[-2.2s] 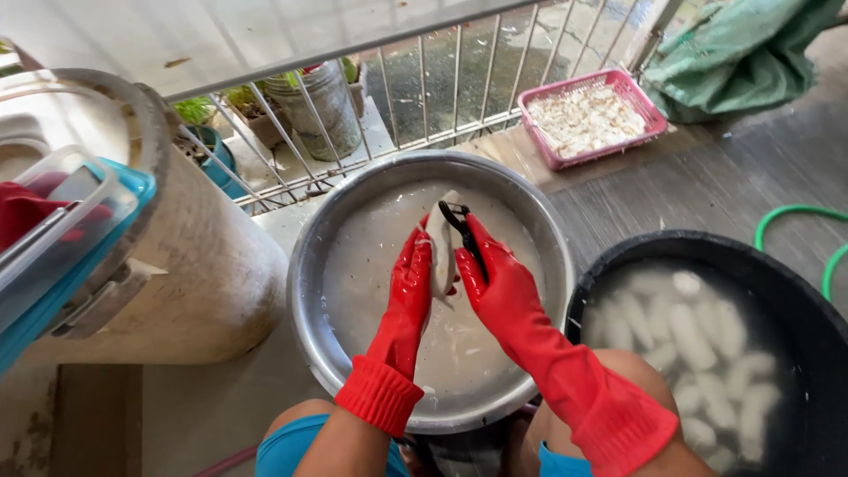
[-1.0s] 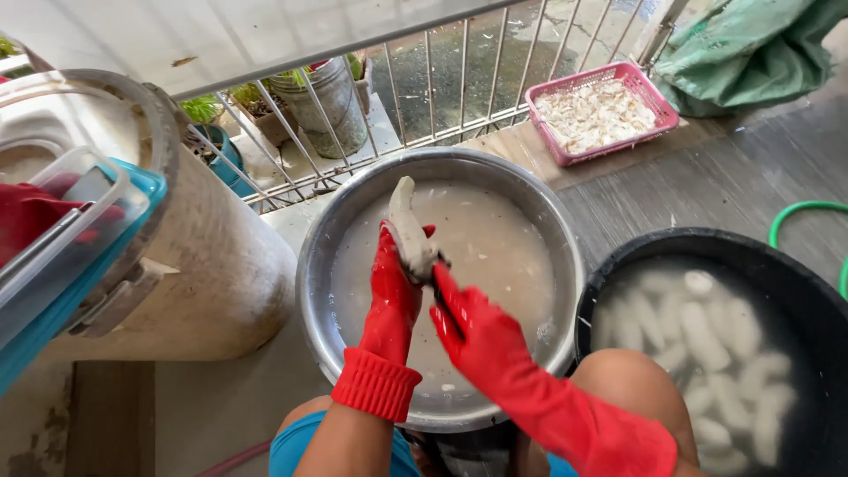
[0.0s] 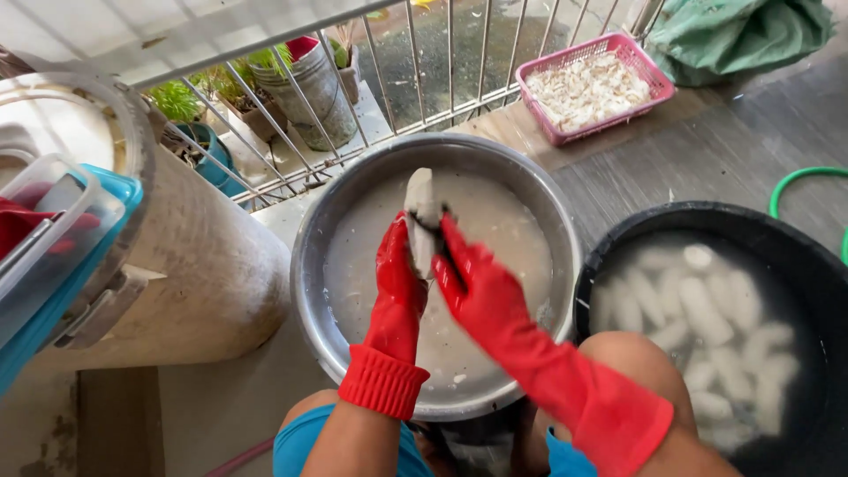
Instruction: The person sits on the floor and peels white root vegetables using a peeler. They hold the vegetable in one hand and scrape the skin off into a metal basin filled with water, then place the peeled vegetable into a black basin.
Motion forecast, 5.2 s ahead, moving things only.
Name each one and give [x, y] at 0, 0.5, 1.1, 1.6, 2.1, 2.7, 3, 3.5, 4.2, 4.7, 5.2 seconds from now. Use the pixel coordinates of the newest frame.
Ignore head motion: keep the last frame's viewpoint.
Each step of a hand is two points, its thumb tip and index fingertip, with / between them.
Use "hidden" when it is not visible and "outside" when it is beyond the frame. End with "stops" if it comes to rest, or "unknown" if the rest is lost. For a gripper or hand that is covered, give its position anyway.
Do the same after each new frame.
white root vegetable: [420, 223] [406, 212] [429, 216] [439, 223] [441, 218] [422, 209] [431, 210] [416, 210] [421, 214] [416, 208] [423, 211]
black Y-shaped peeler: [440, 245] [436, 281] [455, 231] [464, 212] [469, 214] [441, 277] [446, 257] [433, 277] [435, 265] [438, 282] [472, 223]
left hand: [404, 220]/[412, 212] [389, 218]/[406, 207] [408, 204]/[410, 194] [410, 210]/[429, 211] [426, 213]/[428, 204] [399, 211]/[412, 192] [412, 213]/[422, 193] [388, 217]/[405, 210] [392, 226]/[417, 213] [389, 212]/[401, 201] [405, 220]/[414, 207]
right hand: [435, 271]/[440, 226] [436, 299]/[436, 256] [447, 261]/[454, 216] [456, 234]/[466, 194] [461, 237]/[470, 198] [440, 294]/[445, 249] [446, 272]/[455, 224] [431, 306]/[430, 262] [435, 284]/[440, 235] [438, 302]/[437, 262] [469, 249]/[473, 207]

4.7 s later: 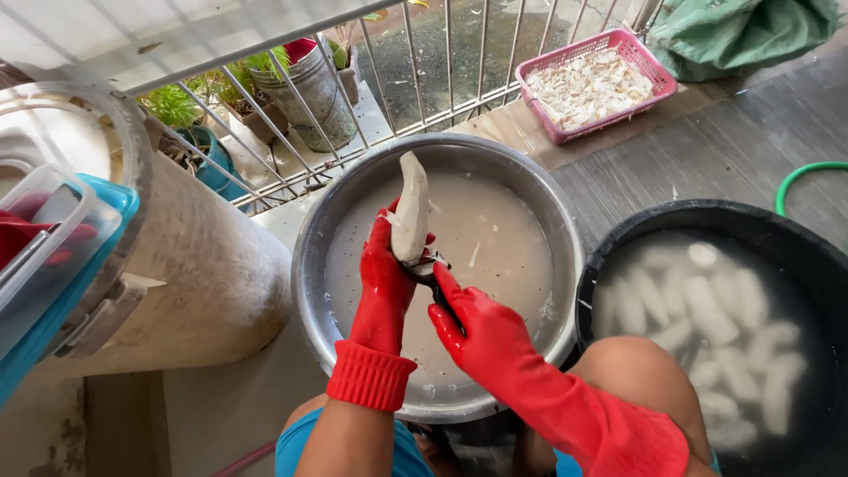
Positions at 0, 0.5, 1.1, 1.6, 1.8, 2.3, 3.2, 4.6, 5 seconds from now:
white root vegetable: [412, 208] [419, 211] [445, 217] [432, 203] [435, 208] [439, 201] [399, 211] [423, 210] [420, 207]
black Y-shaped peeler: [435, 284] [467, 224] [475, 206] [454, 256] [473, 211] [453, 239] [426, 290] [441, 260] [442, 263]
left hand: [384, 213]/[397, 202] [401, 221]/[410, 207] [454, 248]/[439, 199] [464, 246]/[430, 194] [462, 255]/[427, 194] [462, 245]/[421, 192] [392, 211]/[392, 205] [432, 227]/[419, 192] [437, 224]/[416, 191]
right hand: [435, 304]/[434, 263] [465, 250]/[469, 208] [463, 233]/[473, 186] [450, 269]/[459, 225] [463, 245]/[473, 200] [448, 263]/[460, 216] [427, 305]/[430, 259] [439, 276]/[446, 233] [443, 280]/[443, 234]

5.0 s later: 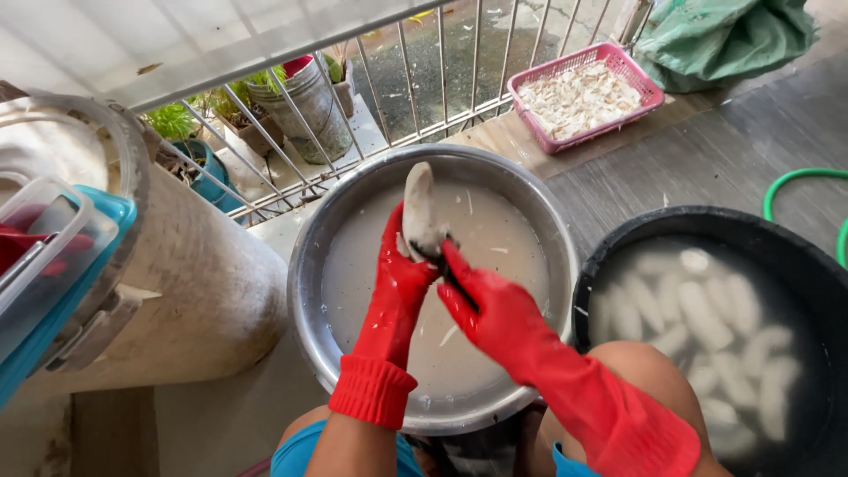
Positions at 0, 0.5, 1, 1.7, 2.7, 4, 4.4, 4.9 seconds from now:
white root vegetable: [420, 212] [425, 210] [433, 205] [437, 206] [421, 210] [447, 215] [433, 209] [444, 216]
black Y-shaped peeler: [443, 266] [459, 245] [456, 238] [462, 228] [461, 255] [473, 218] [461, 240] [474, 237]
left hand: [437, 228]/[416, 197] [462, 246]/[416, 178] [452, 249]/[406, 191] [429, 225]/[416, 195] [449, 248]/[416, 207] [466, 253]/[433, 213] stops
right hand: [443, 282]/[443, 238] [457, 276]/[456, 235] [453, 265]/[455, 225] [457, 261]/[457, 221] [463, 281]/[461, 244] [467, 249]/[474, 213] [461, 263]/[463, 231] [472, 260]/[474, 226]

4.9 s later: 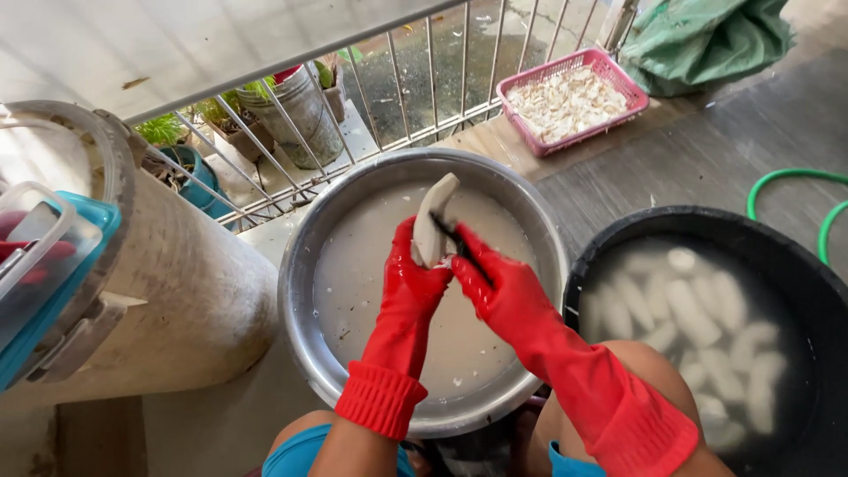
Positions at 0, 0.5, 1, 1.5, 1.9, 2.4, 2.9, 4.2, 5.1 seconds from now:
white root vegetable: [429, 221] [438, 222] [432, 213] [395, 194] [389, 308] [413, 324] [407, 297] [421, 249] [420, 255]
black Y-shaped peeler: [458, 241] [470, 230] [456, 248] [489, 229] [522, 251] [518, 271] [500, 249] [447, 263] [473, 252]
left hand: [451, 257]/[421, 221] [464, 262]/[431, 220] [466, 262]/[435, 218] [411, 207]/[399, 203] [395, 322]/[383, 317] [424, 331]/[419, 334] [398, 281]/[422, 287] [427, 298]/[395, 240] [404, 299]/[400, 249]
right hand: [457, 264]/[459, 231] [464, 257]/[467, 226] [456, 271]/[459, 239] [493, 259]/[491, 225] [530, 287]/[525, 233] [534, 309]/[526, 244] [506, 282]/[501, 227] [441, 292]/[447, 247] [473, 281]/[469, 244]

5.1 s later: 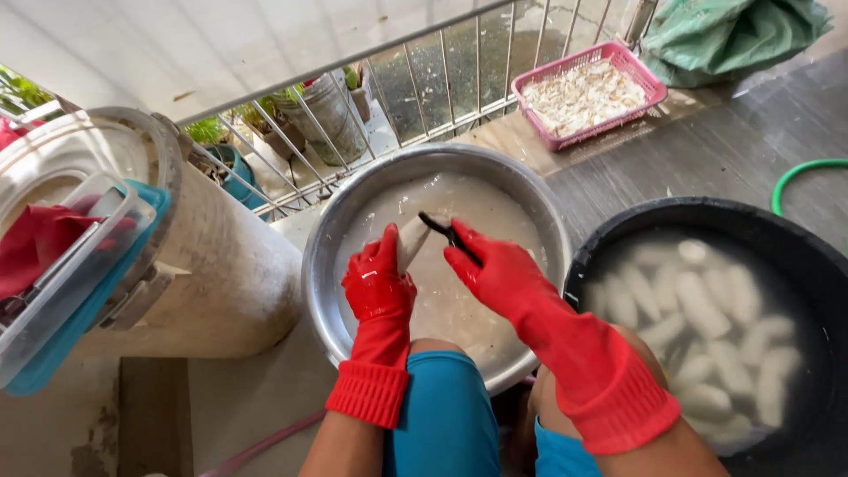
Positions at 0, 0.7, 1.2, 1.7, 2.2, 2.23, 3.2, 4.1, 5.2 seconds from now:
white root vegetable: [411, 240] [392, 242] [389, 248] [373, 256] [365, 246] [363, 245] [363, 232] [367, 236] [378, 238]
black Y-shaped peeler: [450, 235] [448, 240] [426, 255] [417, 265] [405, 278] [406, 285] [406, 267] [433, 276] [428, 277]
left hand: [398, 278]/[393, 234] [425, 280]/[383, 236] [421, 293]/[402, 230] [359, 247]/[371, 233] [348, 236]/[364, 229] [342, 236]/[359, 230] [353, 221]/[349, 218] [348, 231]/[359, 225] [350, 232]/[387, 240]
right hand: [447, 259]/[449, 229] [449, 261]/[452, 232] [424, 284]/[423, 247] [419, 295]/[415, 257] [409, 311]/[404, 275] [410, 317]/[404, 284] [409, 294]/[406, 263] [439, 299]/[430, 266] [432, 300]/[426, 271]

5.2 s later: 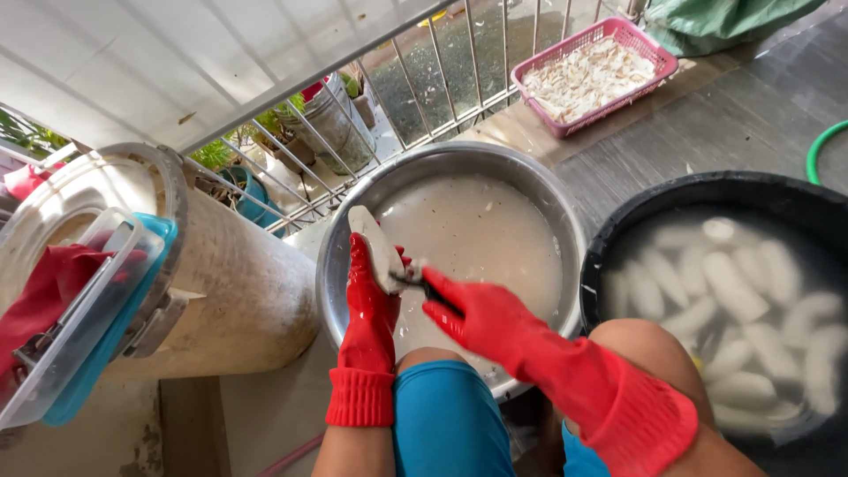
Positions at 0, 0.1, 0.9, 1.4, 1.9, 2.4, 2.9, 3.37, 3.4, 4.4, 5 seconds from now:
white root vegetable: [376, 248] [384, 254] [376, 260] [387, 259] [388, 247] [379, 244] [364, 248] [406, 280] [406, 282] [382, 267] [367, 264]
black Y-shaped peeler: [424, 285] [423, 260] [431, 271] [420, 298] [429, 279] [424, 286] [435, 273] [424, 280] [424, 280] [399, 270] [400, 289]
left hand: [347, 244]/[387, 249] [346, 249]/[387, 248] [347, 249]/[384, 248] [369, 258]/[396, 256] [366, 243]/[401, 246] [360, 249]/[367, 229] [343, 252]/[367, 233] [384, 249]/[407, 243] [386, 247]/[410, 244] [358, 259]/[374, 263] [340, 249]/[362, 253]
right hand: [428, 308]/[423, 278] [425, 288]/[422, 251] [433, 295]/[433, 261] [421, 315]/[416, 285] [434, 303]/[430, 268] [425, 311]/[424, 279] [438, 302]/[435, 264] [427, 303]/[430, 270] [427, 303]/[429, 270] [405, 299]/[404, 268] [401, 307]/[404, 285]

